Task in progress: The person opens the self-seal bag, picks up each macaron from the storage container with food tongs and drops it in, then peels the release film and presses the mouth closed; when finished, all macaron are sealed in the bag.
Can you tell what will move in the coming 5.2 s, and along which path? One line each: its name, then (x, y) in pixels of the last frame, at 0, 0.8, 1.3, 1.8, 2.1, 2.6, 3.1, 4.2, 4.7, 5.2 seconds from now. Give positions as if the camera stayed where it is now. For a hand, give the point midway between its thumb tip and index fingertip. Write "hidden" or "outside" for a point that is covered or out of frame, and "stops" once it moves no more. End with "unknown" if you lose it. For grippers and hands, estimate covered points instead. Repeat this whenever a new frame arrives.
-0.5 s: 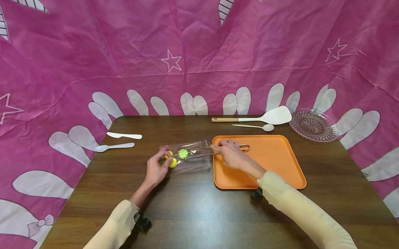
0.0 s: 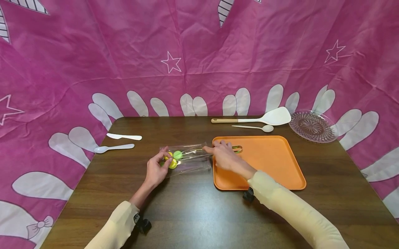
metal food tongs: (209, 151) (220, 151) (258, 148) (264, 153) (261, 152) (259, 152) (258, 151) (218, 152) (212, 155) (208, 156)
pale pink macaron: (226, 150) (226, 150) (226, 150) (226, 150) (226, 150) (226, 151) (223, 149) (185, 159) (180, 166) (176, 170)
right hand: (208, 154) (221, 151) (257, 148) (264, 153) (260, 153) (259, 153) (257, 151) (218, 152) (212, 156) (207, 157)

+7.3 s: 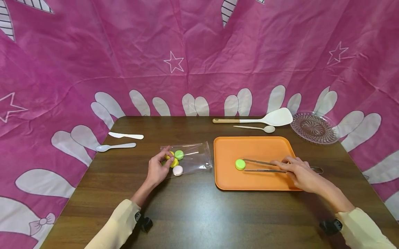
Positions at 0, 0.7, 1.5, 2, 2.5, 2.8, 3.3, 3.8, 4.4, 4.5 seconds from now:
metal food tongs: (279, 167) (278, 168) (260, 160) (239, 156) (222, 155) (224, 155) (230, 156) (229, 156) (215, 157) (215, 157)
green macaron: (240, 164) (240, 165) (222, 159) (204, 156) (189, 159) (191, 159) (196, 160) (194, 159) (183, 162) (182, 162)
right hand: (277, 169) (275, 170) (257, 160) (237, 156) (222, 155) (223, 155) (228, 157) (226, 157) (213, 159) (212, 159)

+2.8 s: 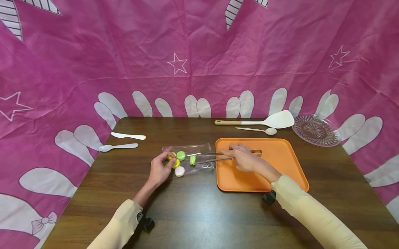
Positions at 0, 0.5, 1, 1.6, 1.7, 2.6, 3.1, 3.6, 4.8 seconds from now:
metal food tongs: (227, 156) (232, 157) (231, 157) (217, 158) (217, 158) (268, 158) (309, 169) (329, 181) (326, 184)
green macaron: (193, 160) (198, 161) (196, 160) (185, 163) stops
right hand: (226, 156) (230, 158) (229, 158) (215, 160) (214, 160) (264, 159) (307, 169) (329, 179) (325, 183)

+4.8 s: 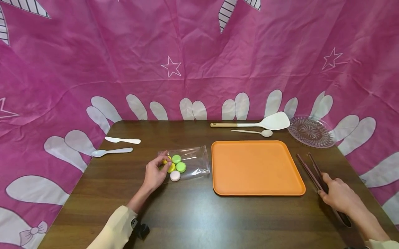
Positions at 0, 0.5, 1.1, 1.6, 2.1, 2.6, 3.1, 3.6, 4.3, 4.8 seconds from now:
pale pink macaron: (175, 176) (175, 176) (175, 176) (175, 176) (175, 176) (175, 176) (175, 176) (175, 176) (176, 175) (181, 181)
left hand: (168, 164) (169, 164) (170, 164) (170, 164) (171, 163) (171, 163) (170, 155) (191, 145) (194, 151) (190, 147)
right hand: (321, 184) (275, 172) (192, 182) (189, 175) (190, 172) (190, 172) (190, 176) (190, 175) (192, 174) (192, 182)

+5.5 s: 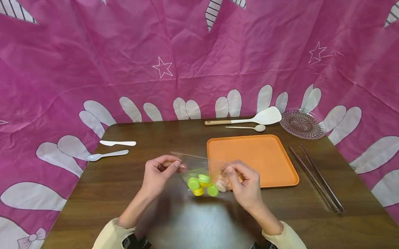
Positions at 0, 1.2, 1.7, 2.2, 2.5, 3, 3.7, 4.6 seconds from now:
clear self-seal plastic bag: (201, 176) (222, 189) (227, 194) (227, 195) (228, 195) (228, 195) (217, 202) (217, 204)
green macaron: (204, 178) (230, 207) (234, 210) (234, 212) (234, 212) (235, 212) hidden hidden
pale pink macaron: (221, 185) (242, 201) (246, 205) (247, 207) (247, 207) (247, 207) hidden hidden
green macaron: (213, 190) (233, 200) (237, 204) (239, 206) (239, 207) (238, 205) hidden hidden
left hand: (178, 163) (197, 182) (203, 188) (203, 187) (203, 186) (202, 186) (203, 187) (211, 190)
right hand: (222, 169) (250, 181) (255, 188) (256, 190) (254, 190) (254, 186) (213, 189) (211, 185)

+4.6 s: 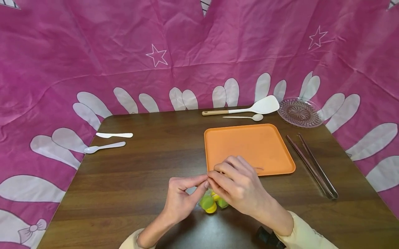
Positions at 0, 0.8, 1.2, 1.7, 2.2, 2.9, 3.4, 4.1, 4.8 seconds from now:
clear self-seal plastic bag: (213, 196) (212, 196) (214, 196) (214, 196) (217, 196) (221, 190) stops
clear release film strip: hidden hidden hidden (215, 179) (225, 179) (251, 160) (273, 154) (302, 164) (307, 173)
left hand: (208, 182) (210, 181) (212, 180) (213, 181) (212, 181) (202, 175) stops
right hand: (207, 177) (209, 176) (210, 179) (212, 177) (221, 170) (265, 143) (301, 135) (322, 139) (322, 151)

